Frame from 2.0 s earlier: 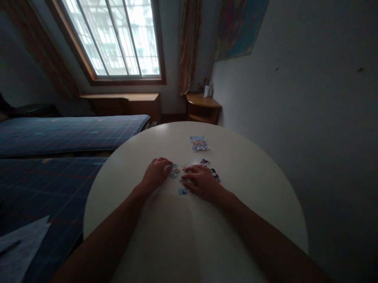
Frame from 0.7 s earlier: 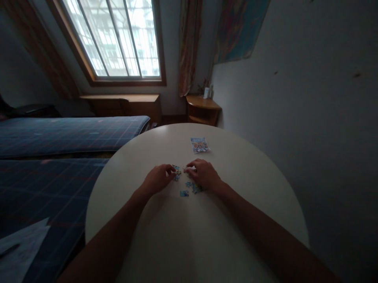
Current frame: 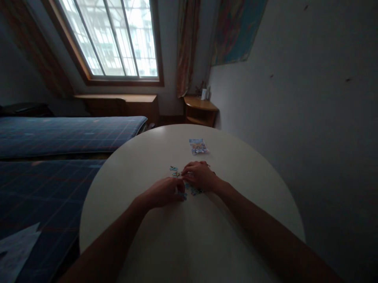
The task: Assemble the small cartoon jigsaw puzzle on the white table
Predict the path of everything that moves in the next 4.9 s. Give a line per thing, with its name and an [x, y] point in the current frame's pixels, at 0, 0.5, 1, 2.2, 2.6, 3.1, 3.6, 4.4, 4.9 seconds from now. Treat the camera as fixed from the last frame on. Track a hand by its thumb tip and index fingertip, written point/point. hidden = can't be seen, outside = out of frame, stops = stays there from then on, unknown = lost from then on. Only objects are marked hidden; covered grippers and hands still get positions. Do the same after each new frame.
small cartoon jigsaw puzzle pieces: [189, 184] [190, 181] [192, 183] [199, 184] [201, 185] [203, 189] [202, 191] [197, 187] [196, 183]
left hand: [181, 198]/[182, 193] [181, 181]/[179, 183] [182, 185]/[180, 183] [177, 181]/[178, 184] [189, 183]/[192, 176] [199, 196]/[202, 185] [197, 199]/[199, 189] [195, 186]/[195, 177] [191, 180]/[190, 172]
right hand: [184, 177]/[183, 176] [189, 190]/[187, 184] [198, 189]/[193, 179] [208, 168]/[206, 167] [207, 170]/[207, 169] [204, 173]/[202, 170] [203, 184]/[200, 174] [197, 184]/[196, 183] [195, 177]/[197, 175]

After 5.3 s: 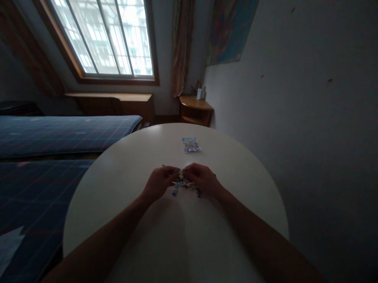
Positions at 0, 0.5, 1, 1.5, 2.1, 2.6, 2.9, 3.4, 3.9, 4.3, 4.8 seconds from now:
right hand: [184, 173]/[183, 173] [184, 174]/[183, 173] [184, 173]/[179, 170] [183, 173]/[184, 175] [187, 171]/[186, 174] [180, 177]/[180, 171] [184, 173]/[184, 172] [186, 171]/[184, 170] [184, 175]/[182, 176] [184, 176]/[183, 176] [198, 194]/[196, 179]

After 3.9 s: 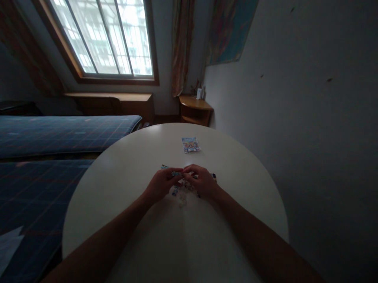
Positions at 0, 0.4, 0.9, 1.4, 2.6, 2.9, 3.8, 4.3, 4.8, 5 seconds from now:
left hand: [184, 176]/[184, 172] [179, 173]/[182, 172] [178, 179]/[179, 179] [181, 180]/[181, 178] [172, 176]/[173, 177] [176, 177]/[176, 179] [183, 184]/[183, 184] [185, 181]/[185, 182] [173, 175]/[173, 175] [180, 184]/[182, 176]
right hand: [183, 175]/[181, 175] [184, 175]/[183, 176] [198, 194]/[196, 179] [195, 185]/[195, 181] [197, 196]/[198, 187] [199, 199]/[198, 190] [196, 194]/[196, 192] [183, 182]/[188, 179] [187, 190]/[185, 176] [193, 181]/[190, 179]

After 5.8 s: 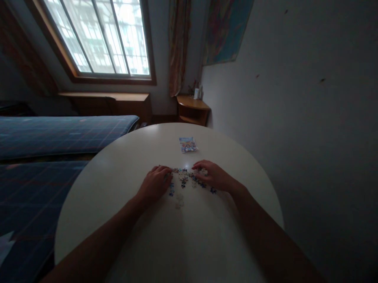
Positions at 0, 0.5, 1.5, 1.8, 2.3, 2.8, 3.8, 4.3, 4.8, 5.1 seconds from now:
left hand: [171, 175]/[173, 173] [176, 184]/[181, 176] [184, 191]/[189, 185] [185, 190]/[188, 185] [180, 182]/[182, 181] [179, 181]/[181, 179] [183, 186]/[185, 184] [186, 192]/[193, 185] [180, 177]/[182, 176] [180, 177]/[181, 176]
right hand: [196, 176]/[193, 170] [197, 182]/[196, 179] [195, 186]/[192, 183] [194, 187]/[192, 184] [189, 185]/[187, 180] [188, 181]/[187, 179] [193, 179]/[192, 172] [195, 182]/[192, 175] [185, 180]/[183, 176] [185, 175]/[185, 174]

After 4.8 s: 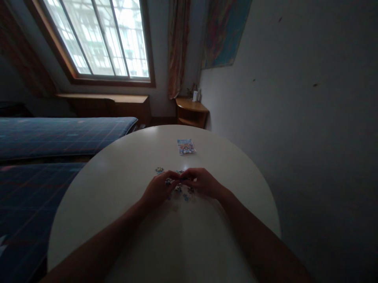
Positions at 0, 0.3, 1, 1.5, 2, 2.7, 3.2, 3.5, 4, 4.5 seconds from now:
small cartoon jigsaw puzzle pieces: [181, 185] [181, 184] [181, 188] [182, 188] [185, 188] [188, 188] [188, 190] [187, 189] [185, 190] [183, 189]
left hand: [177, 180]/[179, 178] [177, 180]/[178, 179] [176, 186]/[179, 178] [172, 181]/[173, 175] [165, 175]/[170, 174] [184, 194]/[189, 184] [184, 193]/[188, 187] [184, 188]/[187, 182] [180, 182]/[179, 184] [172, 184]/[174, 186]
right hand: [182, 183]/[180, 179] [182, 178]/[182, 177] [185, 185]/[182, 181] [190, 182]/[189, 178] [200, 175]/[199, 173] [193, 195]/[193, 184] [192, 199]/[193, 187] [188, 186]/[190, 181] [183, 180]/[185, 178] [188, 193]/[189, 183]

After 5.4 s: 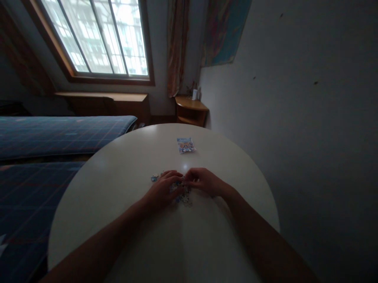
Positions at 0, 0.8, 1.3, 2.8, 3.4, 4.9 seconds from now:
small cartoon jigsaw puzzle pieces: [184, 190] [181, 189] [177, 188] [170, 183] [165, 181] [142, 172]
left hand: [181, 187]/[185, 183] [175, 184]/[174, 172] [164, 175]/[166, 166] [157, 169]/[160, 168] [152, 165]/[156, 164] [130, 149]/[142, 152]
right hand: [184, 185]/[185, 183] [188, 181]/[189, 168] [191, 212]/[188, 175] [188, 176]/[182, 173] [163, 203]/[174, 172] [136, 182]/[141, 160]

